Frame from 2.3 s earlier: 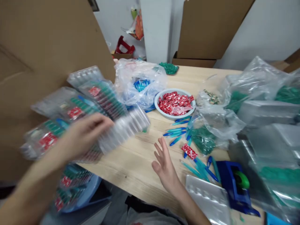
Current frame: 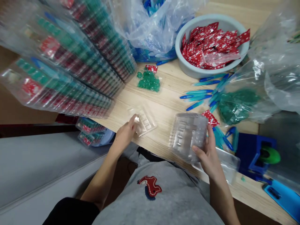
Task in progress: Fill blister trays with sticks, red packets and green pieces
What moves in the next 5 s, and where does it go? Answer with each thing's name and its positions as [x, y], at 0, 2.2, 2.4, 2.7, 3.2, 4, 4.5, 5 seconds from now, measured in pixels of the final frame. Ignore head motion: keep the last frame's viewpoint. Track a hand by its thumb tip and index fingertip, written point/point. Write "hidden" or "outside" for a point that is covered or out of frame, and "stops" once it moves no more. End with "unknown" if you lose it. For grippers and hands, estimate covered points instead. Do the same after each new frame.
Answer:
stack of clear blister trays: [189, 136] [211, 137] [210, 137] [216, 133] [225, 136] [244, 142] [223, 141] [204, 140]
clear blister tray: [142, 120] [134, 123] [137, 128] [134, 127] [134, 127] [134, 127] [130, 123] [139, 107]
clear blister tray: hidden [168, 146] [168, 146] [171, 143] [171, 125] [172, 136] [171, 142] [166, 140]
left hand: [135, 125]/[135, 116] [141, 137]/[142, 128] [144, 143]/[146, 135] [163, 152]/[167, 149] [165, 138]/[170, 131] [164, 145]/[168, 142] [146, 131]/[148, 124] [158, 151]/[167, 141]
right hand: [191, 143]/[208, 123] [221, 150]/[240, 126] [217, 148]/[237, 125] [218, 147]/[236, 120] unknown

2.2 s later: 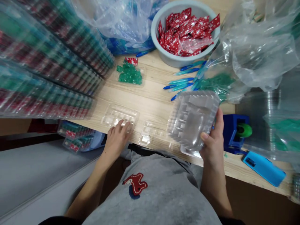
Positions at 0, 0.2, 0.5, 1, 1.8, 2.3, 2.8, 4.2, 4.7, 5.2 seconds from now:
stack of clear blister trays: [193, 120] [193, 120] [196, 115] [203, 116] [219, 118] [201, 120] [184, 122] [179, 125] [179, 123] [179, 122]
clear blister tray: [120, 118] [123, 123] [120, 123] [120, 123] [120, 123] [115, 118] [122, 101] stops
clear blister tray: [156, 136] [156, 136] [159, 133] [157, 116] [160, 127] [158, 132] [154, 131] [153, 104] stops
left hand: [130, 132]/[130, 123] [132, 137]/[134, 129] [152, 143]/[156, 140] [153, 129]/[158, 122] [154, 136]/[157, 133] [133, 124]/[134, 118] [148, 143]/[155, 132] [165, 141]/[169, 142] [102, 133]/[106, 137] [104, 131]/[95, 127]
right hand: [200, 129]/[217, 106] [197, 129]/[215, 106] [197, 127]/[212, 100] unknown

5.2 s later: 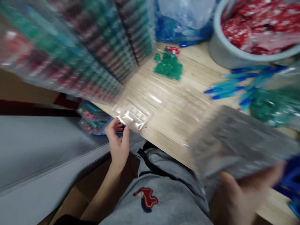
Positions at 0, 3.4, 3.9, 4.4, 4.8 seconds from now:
clear bag of green pieces: [277, 100] [277, 100] [277, 100] [277, 100] [267, 102]
right hand: [213, 165]/[273, 150] [239, 145]/outside [232, 159]/[258, 134] outside outside

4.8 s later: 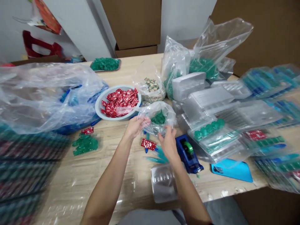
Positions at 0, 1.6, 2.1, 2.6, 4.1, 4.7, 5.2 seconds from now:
silvery nested blister trays: [164, 183] [164, 183] [166, 183] [165, 179] hidden [164, 174] [164, 174]
clear bag of green pieces: [157, 119] [160, 116] [158, 115] [156, 115] [159, 133] stops
handful of green pieces: hidden hidden hidden [161, 114] [159, 176] [176, 182] [173, 187]
small green piece: hidden hidden hidden hidden [150, 164] [147, 173] [151, 175]
left hand: [146, 114]/[146, 114] [155, 118]/[155, 114] unknown
right hand: [160, 133]/[162, 129] [156, 109]/[157, 110] [183, 183]/[180, 174] [180, 199]/[178, 186] [159, 159]/[151, 161] [174, 171]/[172, 173] [168, 177]/[167, 178]

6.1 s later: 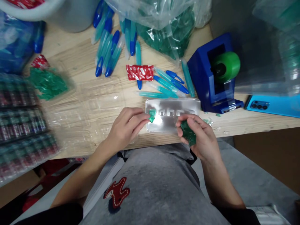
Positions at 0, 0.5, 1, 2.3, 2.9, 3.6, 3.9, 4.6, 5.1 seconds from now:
handful of green pieces: [188, 132] [177, 136] [180, 143] [183, 144] [178, 147] [178, 129] [178, 128] [176, 127] [172, 130]
small green piece: hidden [157, 136] [160, 141] [165, 148] [162, 149] [161, 126] [160, 125] hidden hidden
left hand: [150, 121]/[152, 116] [156, 142]/[155, 134] [159, 144]/[165, 139] [162, 146]/[160, 147] [158, 148]/[155, 150] [159, 123]/[159, 117] [158, 121]/[159, 117] [37, 76]/[35, 81] [106, 107]/[113, 103]
right hand: [187, 117]/[180, 119] [161, 137]/[161, 130] [164, 141]/[164, 142] [166, 144]/[167, 147] [166, 147]/[165, 150] [167, 126]/[165, 127] [164, 125]/[160, 120] [171, 118]/[169, 109] [157, 133]/[160, 121]

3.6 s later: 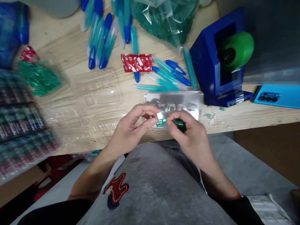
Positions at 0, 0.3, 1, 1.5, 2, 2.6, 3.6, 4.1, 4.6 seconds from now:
handful of green pieces: [179, 125] [179, 123] [177, 122] [173, 127] [185, 137] [179, 139] [201, 130] [205, 127] [183, 130]
small green piece: hidden hidden hidden hidden [162, 129] [159, 130] [160, 109] [163, 109] hidden
left hand: [159, 119]/[159, 112] [157, 116]/[158, 112] [23, 70]/[23, 76] [98, 102]/[106, 97] [152, 134]/[162, 127] [154, 139]/[155, 131] [157, 117]/[163, 113] [160, 113]/[167, 108] [173, 130]/[185, 122]
right hand: [168, 122]/[165, 123] [164, 121]/[159, 115] [172, 113]/[169, 103] [156, 130]/[158, 116] [163, 136]/[159, 127] [163, 136]/[157, 128] [184, 125]/[179, 120] [191, 121]/[190, 111] [171, 134]/[168, 107]

